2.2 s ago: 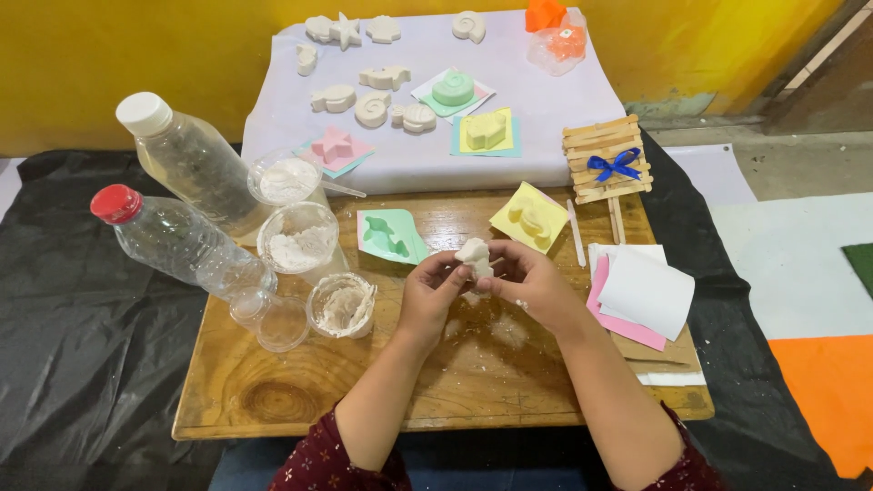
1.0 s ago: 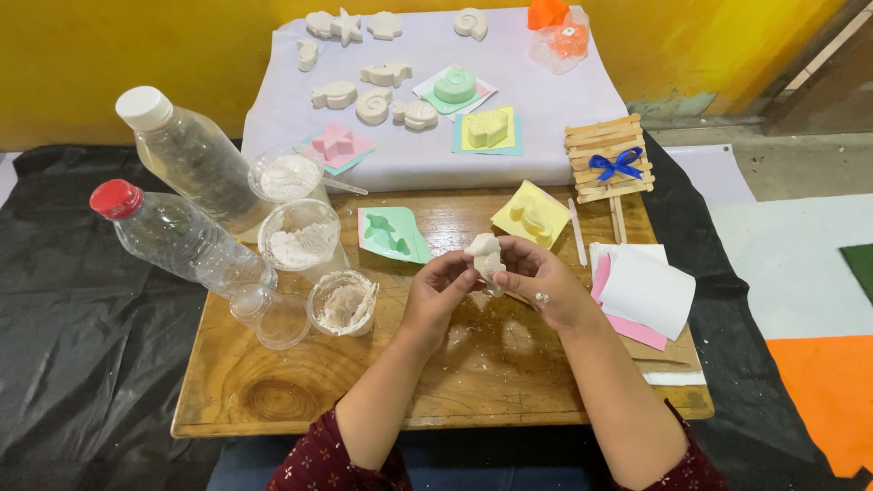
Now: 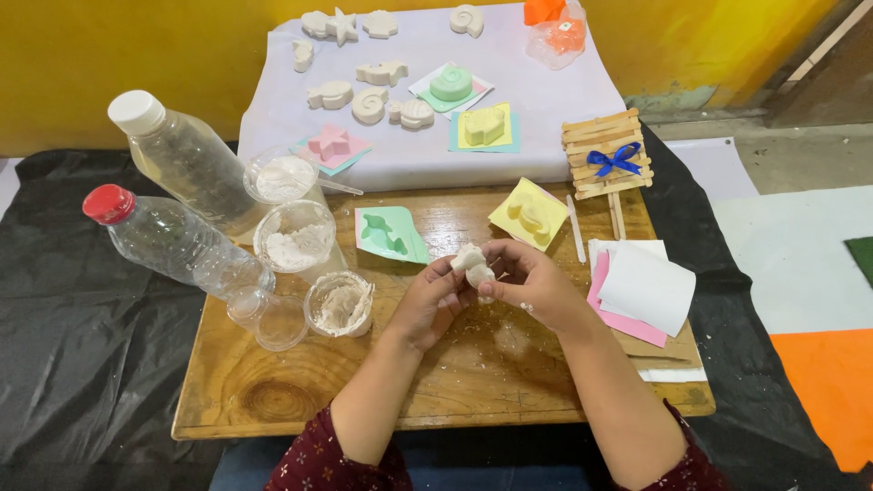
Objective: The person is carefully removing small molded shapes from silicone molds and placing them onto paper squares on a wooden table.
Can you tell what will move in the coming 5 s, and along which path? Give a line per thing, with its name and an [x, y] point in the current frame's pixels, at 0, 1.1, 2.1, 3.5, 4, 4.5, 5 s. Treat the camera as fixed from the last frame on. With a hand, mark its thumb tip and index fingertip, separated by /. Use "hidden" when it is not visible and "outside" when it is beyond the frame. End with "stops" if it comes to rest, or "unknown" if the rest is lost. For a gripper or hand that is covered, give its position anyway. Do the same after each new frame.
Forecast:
white plaster seahorse: [473, 266] [463, 265] [458, 115] [498, 76] stops
left hand: [465, 265]/[471, 264] [453, 254]/[451, 248] [497, 309]/[497, 283] [501, 302]/[504, 294] [502, 311]/[503, 293] [504, 313]/[501, 304] [483, 308]/[480, 267]
right hand: [477, 293]/[477, 257] [485, 262]/[482, 239] [464, 125]/[466, 117] [499, 80]/[509, 81] [504, 76]/[507, 85] [508, 74]/[521, 63] [479, 273]/[464, 251]

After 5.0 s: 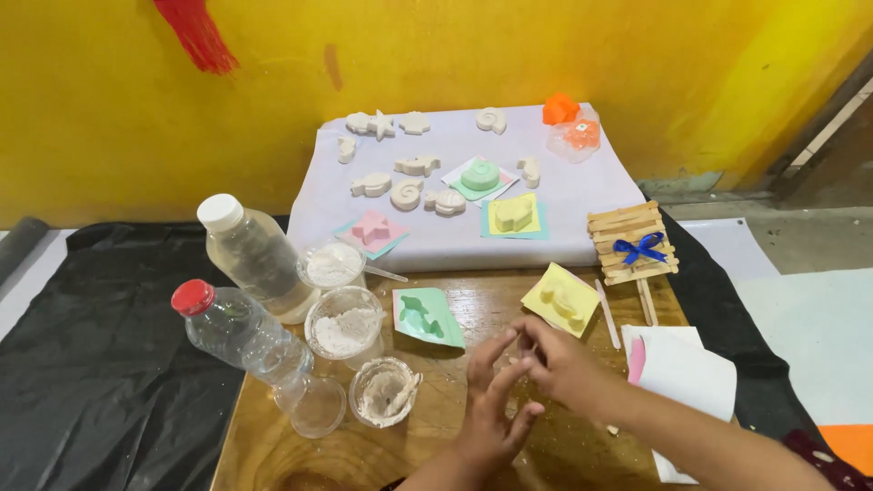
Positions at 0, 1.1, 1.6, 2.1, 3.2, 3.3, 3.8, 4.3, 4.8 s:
green spiral shell mold: [480, 177] [480, 177] [478, 175] [477, 177] [508, 171] [503, 225] [505, 296] [506, 348] [508, 359]
white paper square: [482, 183] [482, 183] [474, 181] [473, 181] [507, 175] [501, 229] [488, 339] [528, 319] [674, 363]
left hand: [539, 405]/[532, 360] [505, 365]/[510, 374] [538, 389]/[531, 396] [551, 389]/[533, 406] [540, 386]/[547, 370] [504, 360]/[522, 335] [428, 346]/[480, 322] [459, 348]/[473, 333] [479, 341]/[506, 340]
right hand: [523, 361]/[506, 337] [509, 190]/[548, 204] [482, 163]/[502, 156] [469, 174]/[499, 167] [498, 185]/[521, 156] [496, 252]/[516, 221] [504, 373]/[490, 355] [562, 353]/[557, 349] [697, 410]/[676, 380]

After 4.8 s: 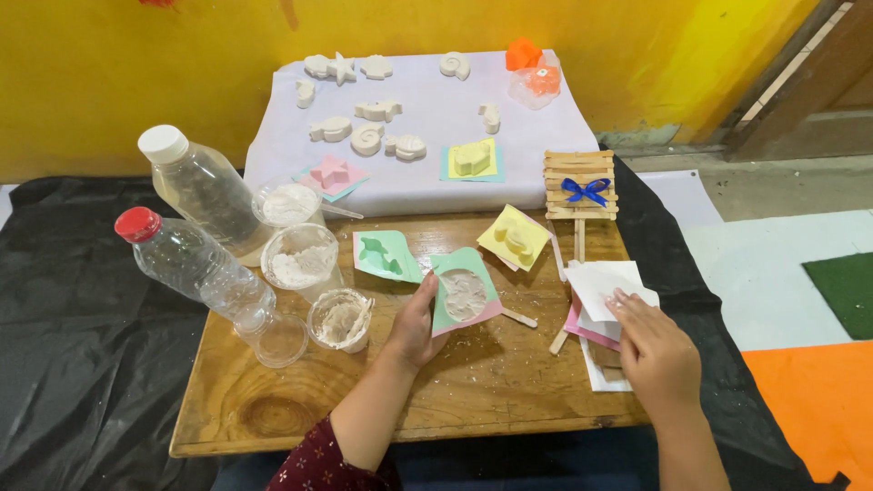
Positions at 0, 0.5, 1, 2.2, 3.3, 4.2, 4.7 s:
green spiral shell mold: [464, 292] [462, 292] [472, 299] [464, 290] hidden [440, 99] [435, 114]
white paper square: [610, 288] [613, 301] [613, 301] [620, 285] [461, 278] [442, 106] [436, 121]
left hand: [436, 274]/[463, 274] [433, 283]/[448, 268] [442, 285]/[455, 268] [434, 270]/[459, 270] [413, 280]/[464, 258] [497, 323]/[496, 310] [494, 320]/[495, 311]
right hand: [626, 327]/[610, 302] [514, 303]/[526, 263] [470, 302]/[484, 267] [642, 290]/[636, 274] [494, 310]/[468, 289] [462, 102]/[460, 91] [463, 111]/[459, 108]

